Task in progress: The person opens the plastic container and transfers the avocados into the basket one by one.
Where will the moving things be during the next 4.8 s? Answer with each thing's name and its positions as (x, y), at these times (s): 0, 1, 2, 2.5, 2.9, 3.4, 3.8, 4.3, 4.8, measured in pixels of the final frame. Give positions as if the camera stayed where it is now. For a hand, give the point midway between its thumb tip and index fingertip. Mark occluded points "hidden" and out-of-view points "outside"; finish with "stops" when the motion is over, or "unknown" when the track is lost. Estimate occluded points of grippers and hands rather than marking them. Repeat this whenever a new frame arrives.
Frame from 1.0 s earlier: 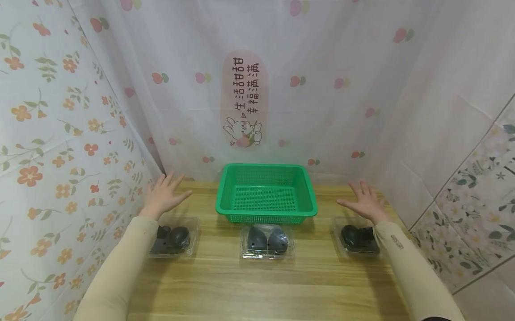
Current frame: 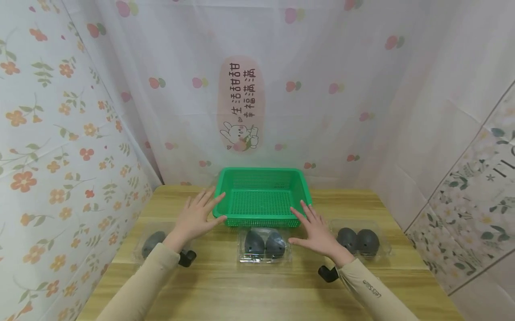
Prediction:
left hand: (227, 207) (258, 239) (257, 244) (257, 246) (256, 245) (254, 243) stops
right hand: (293, 224) (264, 245) (259, 249) stops

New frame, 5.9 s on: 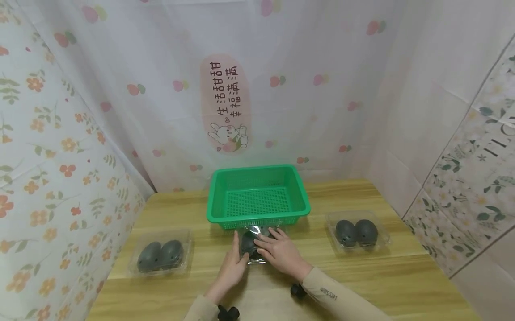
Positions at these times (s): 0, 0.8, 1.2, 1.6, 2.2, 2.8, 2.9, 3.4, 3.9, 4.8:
left hand: (244, 243) (243, 245) (244, 246) (244, 247) (245, 247) (246, 248) (246, 247) (244, 248) (241, 248) (232, 250)
right hand: (258, 248) (259, 248) (260, 243) (261, 240) (262, 238) (261, 236) (260, 237) (260, 240) (258, 240) (256, 236)

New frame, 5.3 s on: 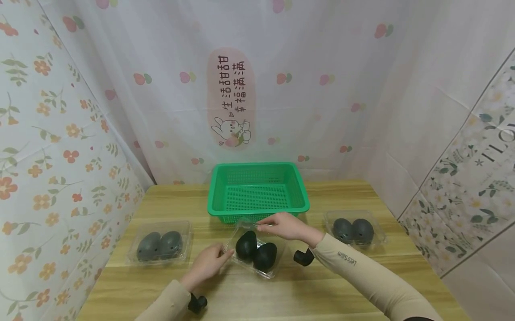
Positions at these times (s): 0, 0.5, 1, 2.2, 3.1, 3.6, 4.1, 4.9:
left hand: (232, 255) (230, 256) (227, 254) (225, 244) (226, 238) (227, 234) (230, 232) (230, 237)
right hand: (259, 227) (263, 225) (269, 228) (280, 222) (289, 227) (296, 239) (301, 248) (301, 251)

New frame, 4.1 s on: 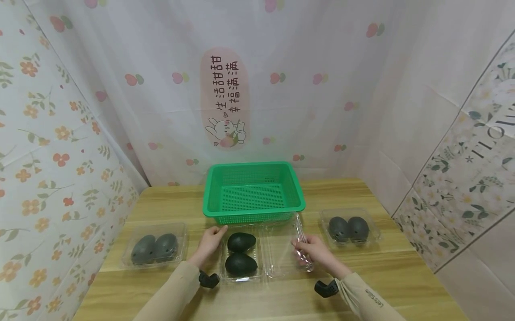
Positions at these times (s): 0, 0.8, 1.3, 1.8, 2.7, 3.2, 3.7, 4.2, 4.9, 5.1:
right hand: (297, 248) (297, 250) (297, 250) (296, 249) (295, 250) (297, 250) (300, 248) (282, 236) (262, 232) (258, 232)

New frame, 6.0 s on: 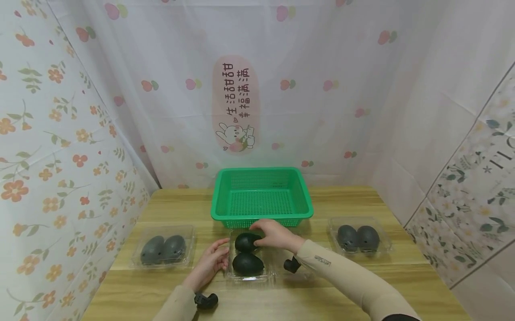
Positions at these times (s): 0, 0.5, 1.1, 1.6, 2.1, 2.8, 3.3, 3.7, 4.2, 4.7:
right hand: (254, 238) (250, 239) (248, 243) (246, 245) (245, 244) (244, 246) (244, 246) (244, 247) (245, 245) (246, 242)

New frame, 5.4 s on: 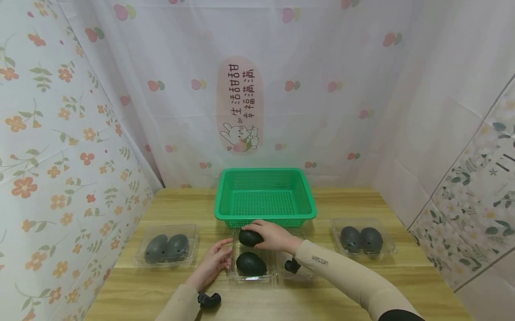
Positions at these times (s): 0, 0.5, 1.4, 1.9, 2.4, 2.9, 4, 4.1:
dark green avocado: (252, 237) (252, 235) (257, 228) (260, 219) (262, 209) (269, 199) (277, 197) (277, 196)
right hand: (251, 239) (251, 238) (257, 230) (260, 221) (261, 212) (269, 202) (278, 198) (278, 198)

